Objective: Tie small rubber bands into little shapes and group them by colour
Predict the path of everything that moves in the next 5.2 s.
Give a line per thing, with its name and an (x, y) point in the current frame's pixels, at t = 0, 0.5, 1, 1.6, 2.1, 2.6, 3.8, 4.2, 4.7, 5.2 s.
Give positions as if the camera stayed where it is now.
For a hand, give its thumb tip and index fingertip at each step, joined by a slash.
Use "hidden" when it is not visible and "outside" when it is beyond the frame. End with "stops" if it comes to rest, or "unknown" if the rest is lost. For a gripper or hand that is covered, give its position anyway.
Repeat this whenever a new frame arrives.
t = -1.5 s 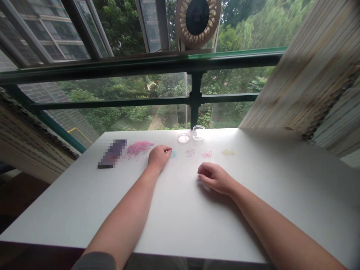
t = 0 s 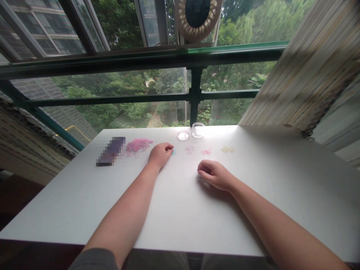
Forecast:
left hand: (172, 151)/(173, 149) (172, 151)/(173, 149) (172, 152)/(174, 151) (169, 151)/(173, 150) (166, 148)/(170, 147) (171, 149)/(173, 147) (175, 158)/(169, 152) (174, 155)/(173, 150) (172, 152)/(172, 148) (171, 150)/(171, 148)

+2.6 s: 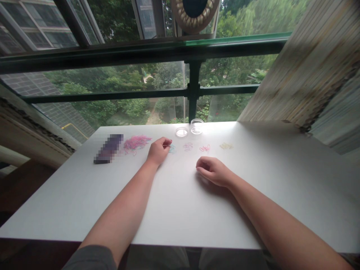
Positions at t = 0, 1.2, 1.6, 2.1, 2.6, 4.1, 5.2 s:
left hand: (169, 146)/(171, 144) (174, 155)/(167, 149) (172, 152)/(171, 147) (170, 149)/(170, 145) (170, 147)/(170, 145) (167, 148)/(169, 144) (164, 147)/(165, 145)

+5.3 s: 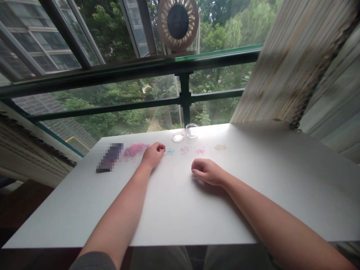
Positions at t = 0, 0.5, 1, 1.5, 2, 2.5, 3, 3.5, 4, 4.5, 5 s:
left hand: (164, 150)/(165, 148) (167, 148)/(169, 147) (173, 152)/(174, 147) (170, 151)/(170, 152) (168, 142)/(170, 144) (176, 153)/(175, 151) (175, 152)/(174, 153) (166, 148)/(165, 150) (156, 160)/(156, 157) (157, 165)/(160, 165) (154, 167)/(158, 166)
right hand: (195, 172)/(195, 173) (195, 172)/(194, 173) (195, 172)/(195, 173) (195, 172)/(195, 173) (196, 172)/(195, 174) (195, 172)/(195, 173) (195, 172)/(195, 173) (195, 173)/(195, 174) (193, 170)/(191, 170) (180, 159)/(179, 161) (169, 149)/(169, 150)

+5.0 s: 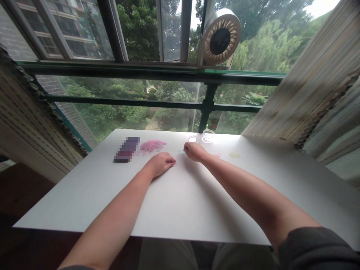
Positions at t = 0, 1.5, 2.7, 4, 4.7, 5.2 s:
left hand: (174, 164)/(176, 163) (165, 160)/(167, 158) (163, 157)/(167, 157) (163, 157)/(167, 157) (152, 149)/(156, 149) (154, 158)/(151, 157)
right hand: (187, 149)/(185, 151) (185, 149)/(183, 150) (193, 135)/(188, 137) (184, 148)/(182, 149) (188, 142)/(182, 144) (197, 169)/(192, 171)

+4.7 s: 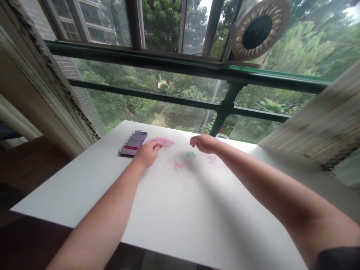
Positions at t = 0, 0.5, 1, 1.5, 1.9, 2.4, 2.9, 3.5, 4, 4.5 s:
small pink rubber band: hidden hidden (159, 155) (214, 173) (221, 179) (219, 187) stops
left hand: (159, 147)/(164, 147) (160, 156)/(157, 155) (160, 155)/(159, 158) (213, 173)/(210, 173) (221, 182)/(216, 181) (215, 184)/(214, 183) (168, 160)/(166, 160) (170, 161)/(167, 163) (177, 163)/(176, 163) (179, 163)/(180, 163)
right hand: (199, 145)/(191, 146) (207, 177)/(201, 178) (208, 192)/(205, 196) (217, 181)/(213, 176) (224, 183)/(222, 181) (222, 188)/(222, 191) stops

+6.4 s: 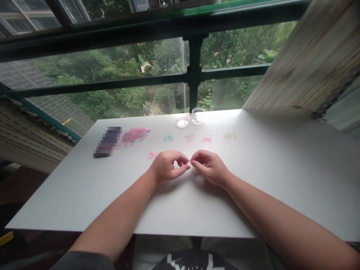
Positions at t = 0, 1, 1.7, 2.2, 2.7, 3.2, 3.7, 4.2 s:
small pink rubber band: (190, 163) (189, 166) (187, 166) (150, 153) (152, 154) hidden hidden hidden
left hand: (189, 167)/(188, 165) (185, 167)/(186, 166) (182, 165)/(184, 167) (149, 153)/(150, 152) (150, 154)/(152, 153) (153, 153)/(154, 152) (153, 152)/(156, 152) (152, 146)/(156, 151)
right hand: (193, 163)/(193, 164) (192, 166)/(194, 168) (193, 167)/(193, 169) (194, 167)/(195, 169) stops

